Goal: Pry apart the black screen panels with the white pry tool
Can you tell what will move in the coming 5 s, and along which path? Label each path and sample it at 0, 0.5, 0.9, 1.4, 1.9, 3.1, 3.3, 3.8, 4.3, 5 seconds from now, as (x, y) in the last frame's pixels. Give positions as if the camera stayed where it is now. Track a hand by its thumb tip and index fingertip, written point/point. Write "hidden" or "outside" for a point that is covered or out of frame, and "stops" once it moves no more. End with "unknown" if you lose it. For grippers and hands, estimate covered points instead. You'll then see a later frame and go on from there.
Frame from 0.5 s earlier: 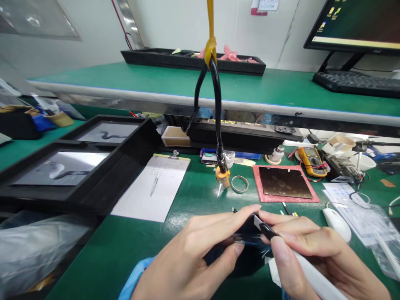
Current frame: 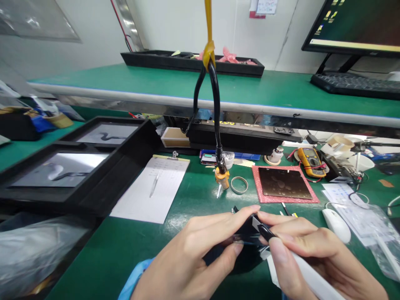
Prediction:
black screen panel: (248, 247) (248, 246) (248, 245) (248, 243) (249, 242) (250, 239) stops
white pry tool with black tip: (299, 262) (301, 262) (301, 262) (302, 263) (306, 263) stops
left hand: (236, 242)/(276, 207) (235, 241)/(274, 208) (268, 255)/(274, 197) (234, 241)/(270, 210) (235, 240)/(273, 206) (237, 239)/(277, 209) (237, 238)/(278, 210) (235, 238)/(273, 209) (237, 236)/(276, 208) (236, 235)/(274, 211)
right hand: (268, 234)/(276, 253) (268, 234)/(276, 253) (269, 232)/(276, 250) (272, 235)/(278, 253) (274, 233)/(282, 251) (248, 251)/(282, 249) (262, 238)/(285, 253) (276, 235)/(287, 258) stops

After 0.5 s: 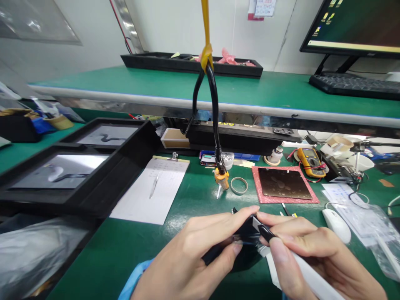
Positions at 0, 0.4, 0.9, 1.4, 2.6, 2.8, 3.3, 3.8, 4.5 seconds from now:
black screen panel: (247, 246) (247, 245) (247, 243) (248, 242) (249, 239) stops
left hand: (234, 242)/(273, 208) (267, 255)/(273, 197) (233, 242)/(268, 210) (234, 240)/(271, 206) (236, 240)/(276, 209) (236, 239)/(276, 210) (234, 238)/(272, 209) (236, 236)/(274, 208) (235, 236)/(273, 211)
right hand: (267, 234)/(275, 253) (268, 232)/(274, 250) (271, 235)/(277, 253) (273, 233)/(281, 251) (247, 251)/(281, 248) (261, 238)/(283, 253) (275, 235)/(285, 258) stops

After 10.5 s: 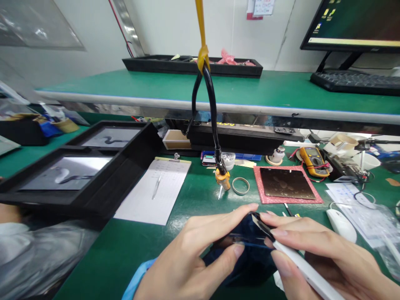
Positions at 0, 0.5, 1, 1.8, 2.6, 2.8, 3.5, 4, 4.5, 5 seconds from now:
left hand: (233, 244)/(262, 203) (236, 247)/(266, 203) (235, 244)/(264, 202) (236, 245)/(267, 203) (235, 244)/(264, 202) (238, 247)/(262, 201) (242, 248)/(263, 199) (242, 246)/(265, 198) (240, 244)/(267, 197) (241, 244)/(268, 197)
right hand: (256, 252)/(271, 236) (275, 240)/(269, 234) (275, 241)/(270, 234) (276, 255)/(267, 237) (261, 247)/(252, 234) (258, 246)/(265, 229) (280, 249)/(273, 230) (283, 250)/(272, 231) stops

